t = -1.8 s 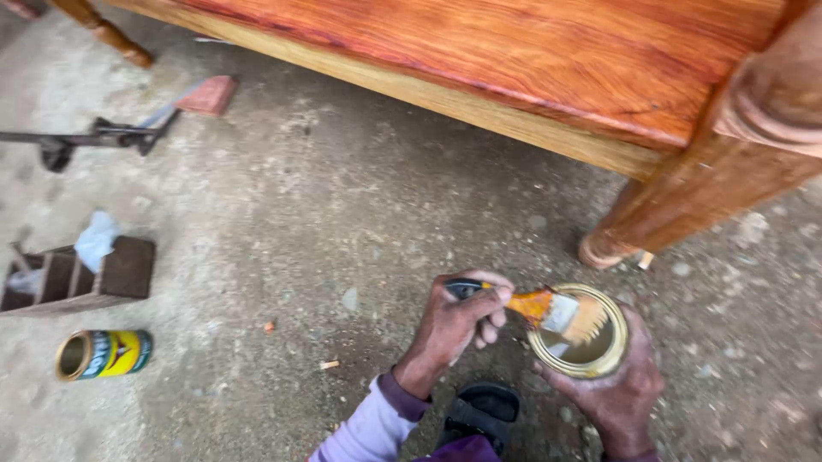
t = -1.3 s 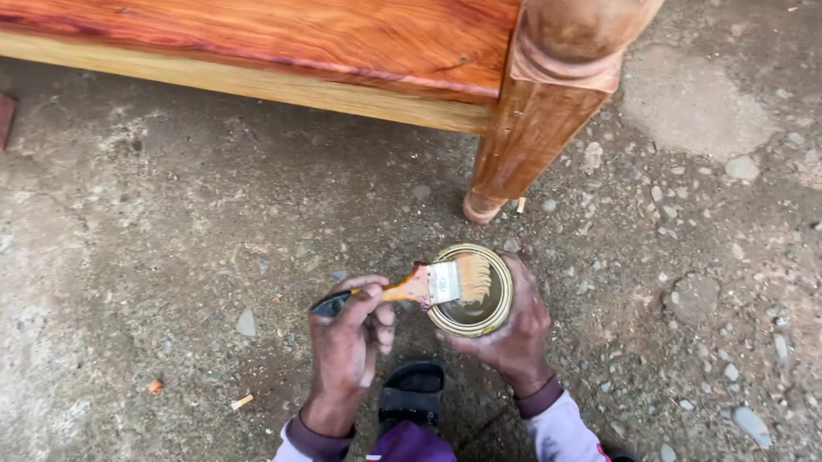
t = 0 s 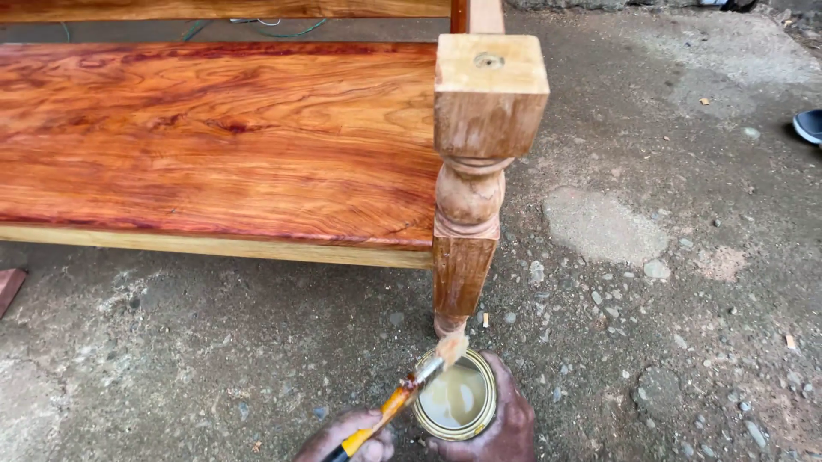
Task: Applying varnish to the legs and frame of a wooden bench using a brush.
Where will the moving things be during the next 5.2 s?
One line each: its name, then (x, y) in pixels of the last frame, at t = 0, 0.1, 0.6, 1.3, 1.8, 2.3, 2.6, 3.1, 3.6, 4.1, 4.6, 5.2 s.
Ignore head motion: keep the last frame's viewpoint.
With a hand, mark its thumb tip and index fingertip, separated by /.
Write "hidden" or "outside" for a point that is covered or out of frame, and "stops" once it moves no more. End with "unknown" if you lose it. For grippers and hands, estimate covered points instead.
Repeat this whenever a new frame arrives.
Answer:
paintbrush with yellow and black handle: (402, 395) (413, 381) (480, 280) (339, 266) (617, 216) (635, 186) (724, 144) (668, 89) (721, 29) outside (750, 2) (775, 22)
open green varnish can with gold rim: (455, 395) (457, 394) (468, 383) (473, 369) (476, 408) (534, 363) (537, 363) (549, 357) (551, 356) (556, 357) (555, 357) (546, 358)
left hand: (374, 425)/(380, 420) (384, 436)/(386, 428) (476, 349)/(487, 312) (360, 330)/(340, 298) (684, 264)/(641, 253) (688, 218)/(650, 238) (709, 126)/(678, 135) (639, 90)/(631, 74) (694, 58)/(673, 45) outside outside (719, 46)/(716, 31)
right hand: (428, 437)/(485, 355) (429, 435)/(484, 352) (440, 425)/(504, 341) (442, 407)/(516, 338) (470, 382)/(524, 340) (506, 376)/(555, 320) (516, 391)/(560, 323) (526, 383)/(573, 324) (528, 384)/(577, 325) (532, 382)/(583, 321) (533, 383)/(581, 321) (526, 380)/(571, 320)

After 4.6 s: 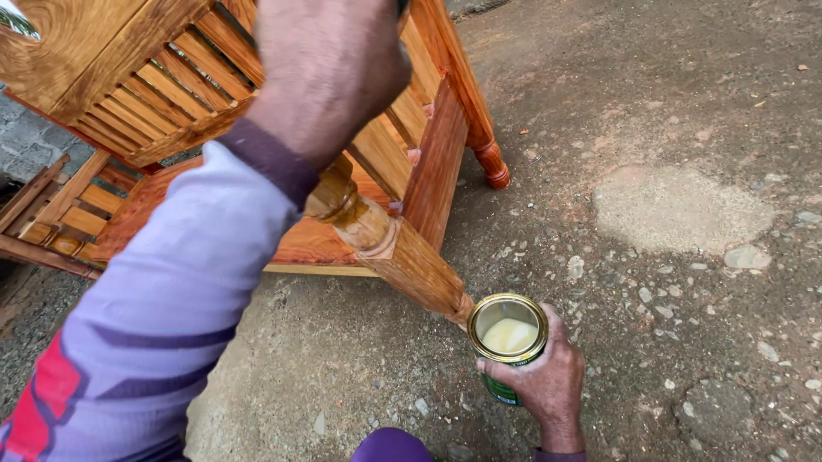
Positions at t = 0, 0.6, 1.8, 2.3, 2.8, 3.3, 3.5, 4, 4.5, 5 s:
paintbrush with yellow and black handle: (442, 37) (438, 59) (328, 292) (328, 292) (263, 295) (335, 282) (376, 237) (374, 229) (407, 156) (414, 168)
open green varnish can with gold rim: (507, 339) (506, 339) (508, 338) (499, 332) (495, 332) (493, 340) (508, 340) (524, 342) (526, 341) (535, 340)
left hand: (371, 13)/(388, 2) (396, 96)/(384, 90) (348, 329)/(340, 308) (334, 334)/(327, 316) (267, 343)/(255, 321) (343, 323)/(344, 294) (397, 268)/(386, 247) (416, 250)/(394, 250) (465, 170)/(446, 177) (465, 183)/(457, 192)
right hand: (479, 361)/(544, 304) (481, 358)/(541, 304) (482, 361)/(541, 303) (476, 355)/(535, 295) (468, 353)/(538, 302) (461, 364)/(535, 307) (476, 364)/(551, 305) (494, 362)/(565, 305) (498, 366)/(567, 307) (506, 364)/(575, 308)

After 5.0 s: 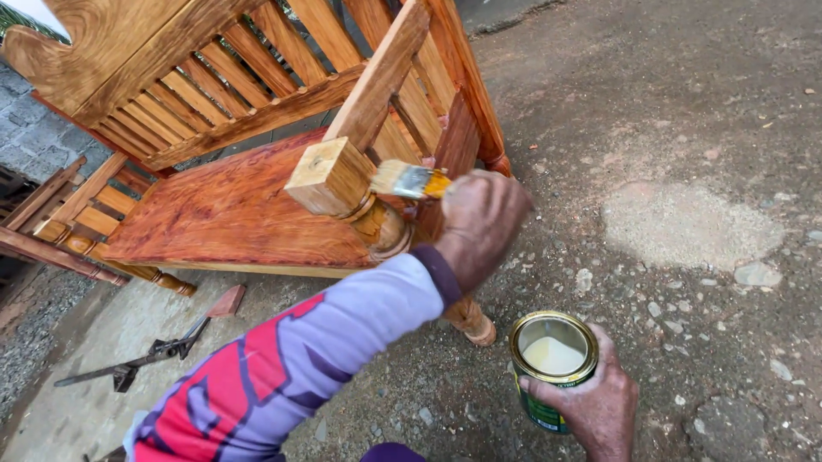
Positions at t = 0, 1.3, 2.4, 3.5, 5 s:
paintbrush with yellow and black handle: (438, 186) (277, 266) (280, 284) (260, 275) (263, 283)
open green varnish can with gold rim: (554, 359) (515, 353) (493, 354) (488, 353) (490, 371)
left hand: (487, 202)/(479, 210) (291, 311)/(282, 288) (286, 324)/(281, 303) (271, 326)/(261, 295) (260, 317)/(247, 302)
right hand: (525, 383)/(593, 327) (485, 373)/(555, 320) (461, 373)/(534, 320) (453, 372)/(527, 317) (460, 390)/(536, 350)

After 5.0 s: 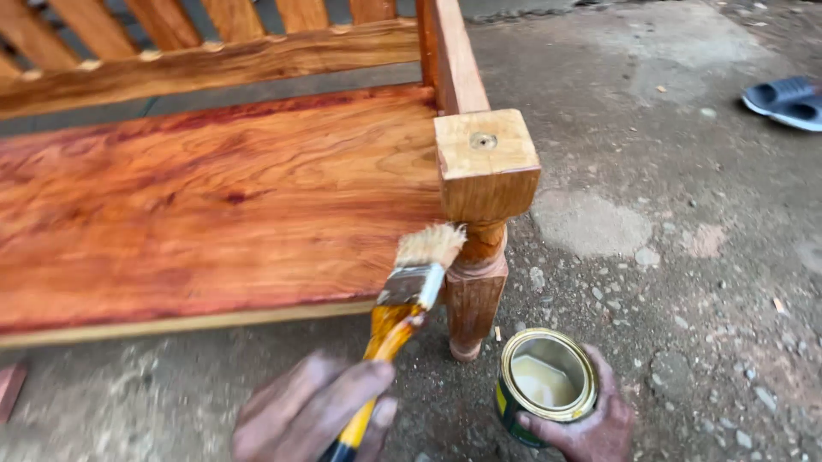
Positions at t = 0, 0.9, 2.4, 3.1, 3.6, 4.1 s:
paintbrush with yellow and black handle: (392, 329) (369, 206) (325, 252) (351, 179) (326, 183) (343, 213)
open green varnish can with gold rim: (546, 382) (508, 407) (513, 409) (508, 407) (513, 401) (575, 358)
left hand: (390, 386)/(382, 365) (324, 220)/(344, 218) (291, 255)/(302, 256) (310, 181)/(320, 179) (297, 176)/(305, 179) (303, 213)/(317, 209)
right hand: (521, 412)/(587, 350) (476, 432)/(558, 382) (488, 429)/(561, 377) (483, 432)/(554, 374) (490, 425)/(557, 369) (554, 379)/(630, 327)

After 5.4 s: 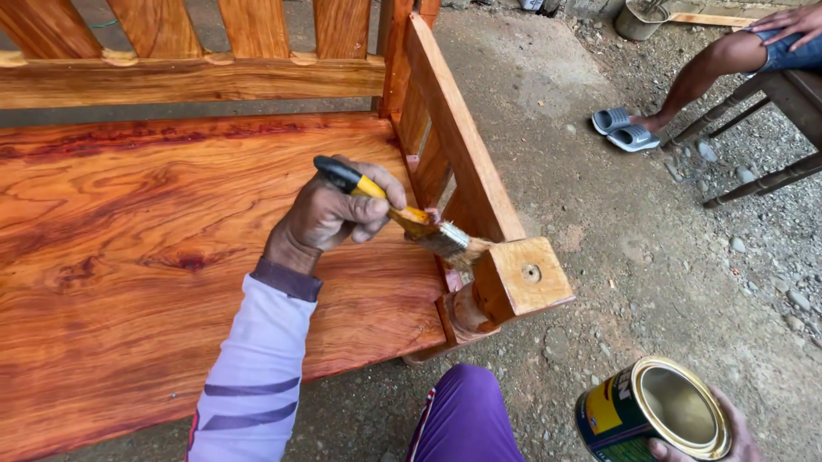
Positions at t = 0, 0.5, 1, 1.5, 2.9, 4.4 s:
paintbrush with yellow and black handle: (410, 219) (412, 218) (406, 217) (455, 136) (584, 182) (590, 222)
open green varnish can with gold rim: hidden hidden (660, 331) (568, 258) (546, 254) (568, 249)
left hand: (378, 203)/(393, 202) (388, 198)/(399, 200) (376, 208)/(389, 205) (446, 122)/(438, 117) (598, 169)/(573, 164) (605, 196)/(589, 191)

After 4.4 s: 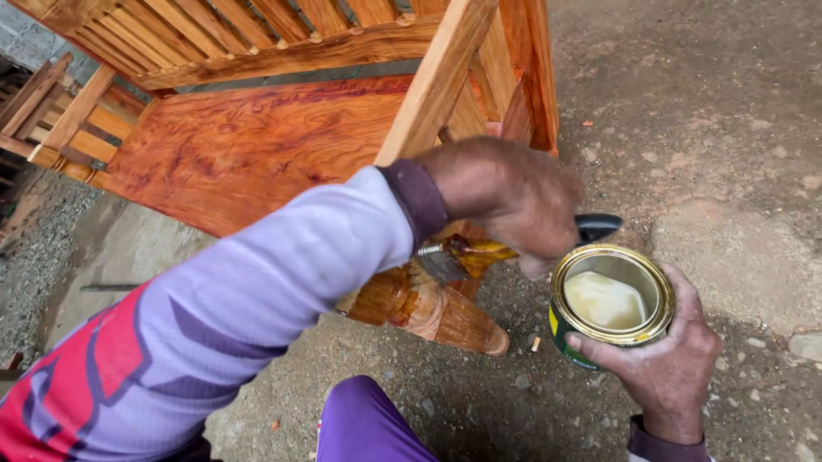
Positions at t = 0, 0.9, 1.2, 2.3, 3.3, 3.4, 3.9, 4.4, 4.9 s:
paintbrush with yellow and black handle: (482, 253) (435, 220) (289, 273) (224, 375) (347, 455) (352, 457) (346, 433) (332, 415) (327, 401)
open green varnish can with gold rim: (609, 303) (578, 303) (571, 320) (443, 410) (533, 394) (522, 398) (406, 413) (377, 410) (351, 408)
left hand: (544, 228)/(525, 213) (482, 214)/(460, 168) (286, 310)/(280, 280) (230, 405)/(210, 386) outside outside/(338, 460) (339, 449)/(346, 430) (328, 424)/(330, 411) (323, 409)/(325, 399)
right hand: (570, 333)/(663, 269) (538, 334)/(627, 267) (529, 339)/(629, 291) (414, 415)/(498, 404) (512, 418)/(576, 363) (497, 420)/(557, 362) (376, 449)/(426, 374) (350, 433)/(390, 382) (330, 434)/(358, 383)

